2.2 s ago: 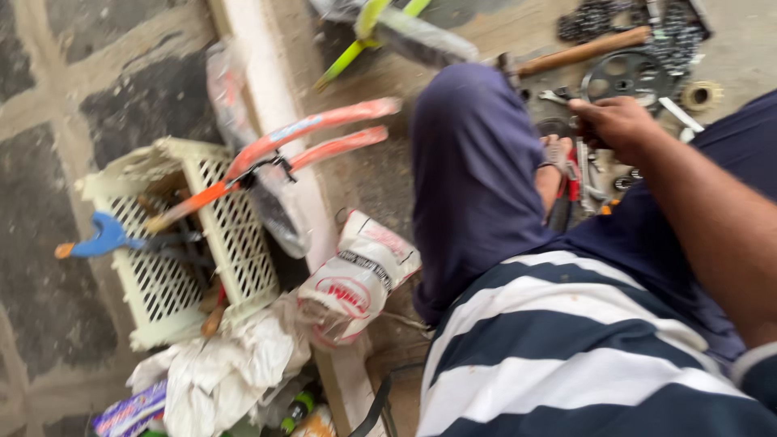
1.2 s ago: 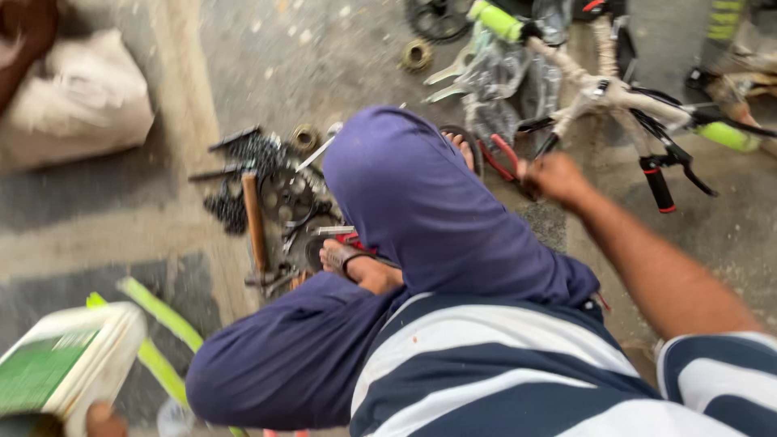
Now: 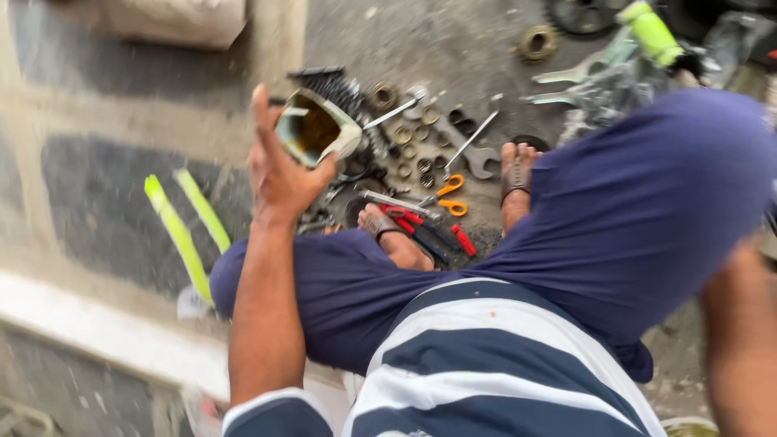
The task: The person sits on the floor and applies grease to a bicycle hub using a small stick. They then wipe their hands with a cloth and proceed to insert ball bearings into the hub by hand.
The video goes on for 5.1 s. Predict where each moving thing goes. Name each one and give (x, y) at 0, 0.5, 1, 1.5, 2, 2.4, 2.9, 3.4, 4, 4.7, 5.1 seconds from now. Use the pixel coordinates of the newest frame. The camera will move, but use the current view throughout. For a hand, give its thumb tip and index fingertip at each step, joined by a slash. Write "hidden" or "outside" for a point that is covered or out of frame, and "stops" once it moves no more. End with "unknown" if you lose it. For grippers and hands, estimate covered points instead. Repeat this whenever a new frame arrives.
green and white grease container: (316, 127) (310, 159) (315, 162) (320, 154) (318, 156) (320, 154) (321, 155) (323, 152) (418, 165) (430, 199) (424, 189)
left hand: (328, 155)/(255, 90) (325, 184)/(248, 128) (316, 190)/(249, 131) (322, 182)/(256, 119) (321, 185)/(257, 123) (322, 184)/(258, 121) (323, 184)/(259, 120) (326, 182)/(260, 120) (421, 204)/(369, 136) (434, 228)/(380, 167) (426, 221)/(373, 158)
right hand: (648, 182)/(649, 174) (642, 128)/(643, 122) (610, 73)/(610, 67) (605, 90)/(609, 82) (615, 90)/(620, 84) (622, 89)/(628, 88) (687, 69)/(623, 97) (689, 75)/(642, 96) (466, 223)/(460, 81) (480, 191)/(453, 135) (492, 219)/(456, 188)

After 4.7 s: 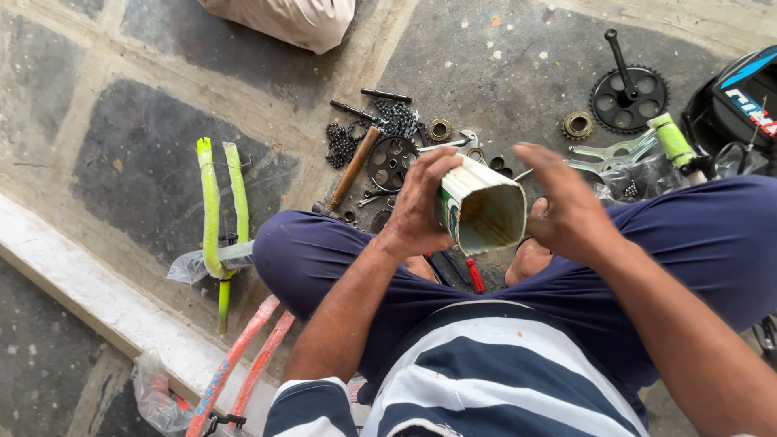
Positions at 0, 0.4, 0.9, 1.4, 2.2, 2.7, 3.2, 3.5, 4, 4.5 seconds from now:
green and white grease container: (481, 206) (476, 197) (475, 201) (489, 197) (477, 195) (474, 183) (485, 147) (503, 123) (518, 115) (518, 115)
left hand: (475, 235)/(457, 158) (468, 227)/(452, 150) (466, 221)/(455, 159) (479, 224)/(469, 161) (479, 218)/(461, 170) (479, 213)/(438, 152) (492, 186)/(460, 131) (524, 145)/(487, 101) (509, 158)/(498, 130) (517, 172)/(518, 164)
right hand: (525, 212)/(519, 154) (538, 230)/(517, 192) (511, 265)/(508, 214) (537, 222)/(539, 221) (520, 222)/(510, 212) (528, 255)/(506, 196) (588, 189)/(585, 110) (632, 146)/(649, 61) (649, 118)/(684, 26) (617, 137)/(691, 33)

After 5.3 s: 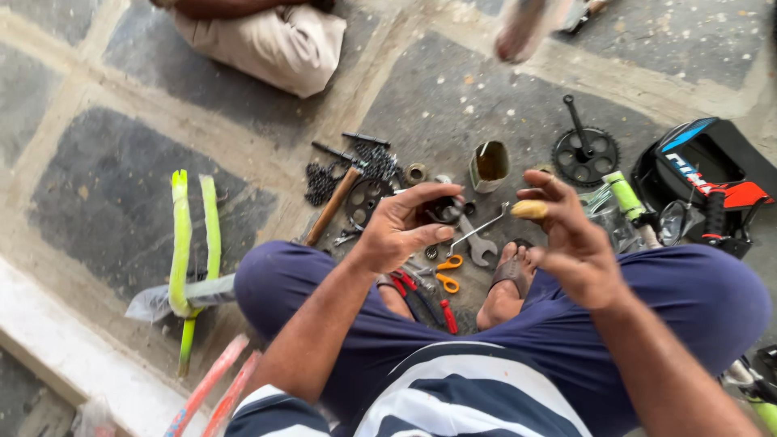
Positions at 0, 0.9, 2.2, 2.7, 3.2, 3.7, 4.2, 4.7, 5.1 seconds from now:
black bearing cup: (442, 209) (443, 219) (451, 223) (436, 212) (440, 218) (441, 221) (446, 218) stops
left hand: (448, 230)/(455, 189) (435, 236)/(447, 202) (435, 238)/(445, 202) (434, 233)/(430, 203) (436, 237)/(434, 209) (437, 241)/(435, 211) (437, 235)/(441, 204) stops
right hand: (532, 254)/(525, 210) (484, 244)/(461, 238) (473, 256)/(497, 211) (458, 270)/(460, 225) (473, 253)/(462, 230) (465, 279)/(485, 218) (474, 261)/(487, 212) (454, 280)/(480, 221) (487, 244)/(469, 211)

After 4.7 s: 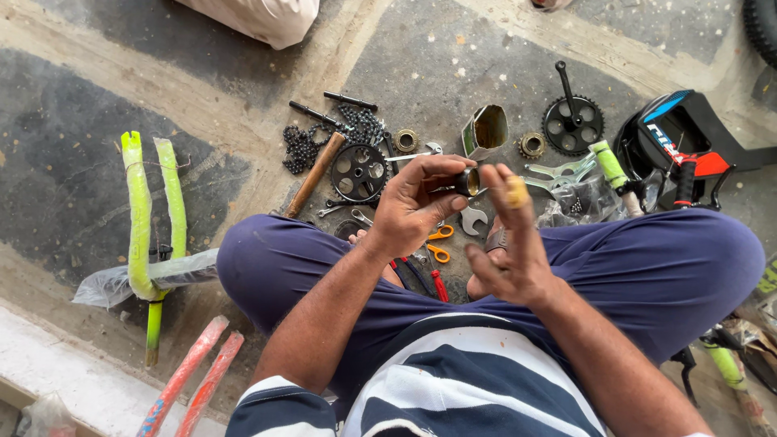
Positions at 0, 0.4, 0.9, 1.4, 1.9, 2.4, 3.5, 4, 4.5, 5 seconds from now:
left hand: (458, 200)/(457, 168) (459, 205)/(460, 171) (460, 210)/(462, 181) (463, 210)/(461, 180) (461, 209)/(460, 181) (459, 212)/(458, 187) (457, 206)/(454, 182) (453, 200)/(450, 172) (459, 207)/(463, 181) (458, 207)/(463, 182)
right hand: (471, 249)/(511, 185) (500, 212)/(487, 177) (487, 228)/(503, 188) (475, 246)/(489, 189) (500, 207)/(477, 191) (482, 250)/(504, 181) (465, 262)/(485, 187) (479, 237)/(485, 190) (504, 218)/(481, 201) (496, 260)/(509, 176)

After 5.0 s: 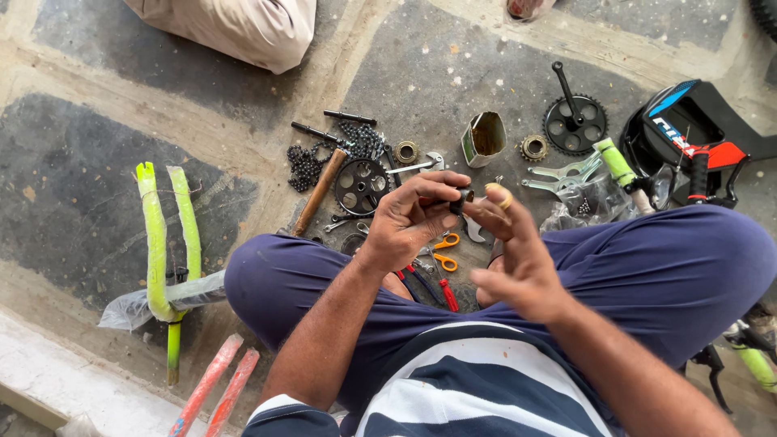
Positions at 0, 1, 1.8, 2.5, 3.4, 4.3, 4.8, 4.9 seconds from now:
black bearing cup: (461, 200) (439, 201) (453, 200) (440, 198) (451, 197) (458, 197) (438, 183) (440, 186)
left hand: (452, 219)/(454, 194) (427, 174)/(450, 190) (447, 212)/(449, 192) (423, 182)/(449, 185) (448, 212)/(452, 190) (454, 218)/(448, 194) (446, 203)/(439, 164) (448, 203)/(444, 171)
right hand: (492, 271)/(499, 186) (464, 242)/(453, 213) (510, 267)/(486, 184) (459, 262)/(480, 197) (497, 266)/(484, 183) (461, 249)/(490, 200) (535, 182)/(593, 117) (543, 170)/(609, 110)

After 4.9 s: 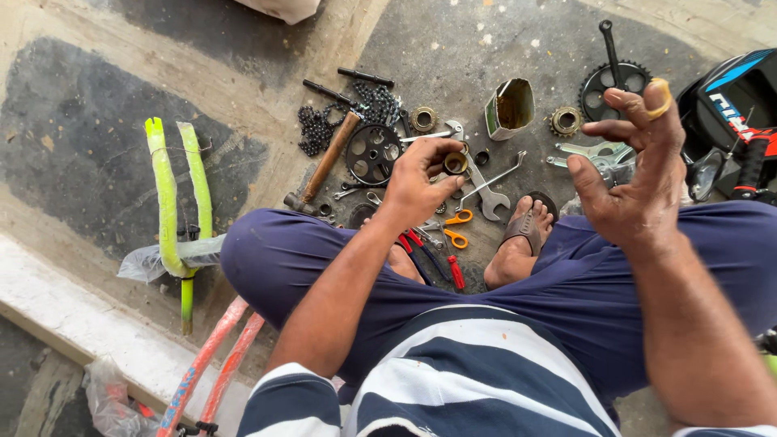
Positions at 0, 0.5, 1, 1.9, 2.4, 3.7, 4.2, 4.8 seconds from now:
black bearing cup: (454, 163) (481, 158) hidden hidden hidden hidden hidden hidden
black bearing cup: (481, 158) hidden hidden (467, 126) (476, 160) (483, 177) (483, 171) (483, 170)
left hand: (461, 181)/(460, 146) (486, 177)/(502, 166) (491, 161)/(498, 149) (461, 129)/(457, 122) (472, 175)/(472, 149) (474, 197)/(483, 161) (475, 190)/(479, 157) (480, 188)/(478, 159)
right hand: (571, 155)/(659, 92) (584, 152)/(661, 80) (568, 148)/(622, 77) (530, 168)/(559, 90) (508, 189)/(495, 144) (496, 221)/(495, 182) (463, 232)/(499, 162) (481, 225)/(499, 162)

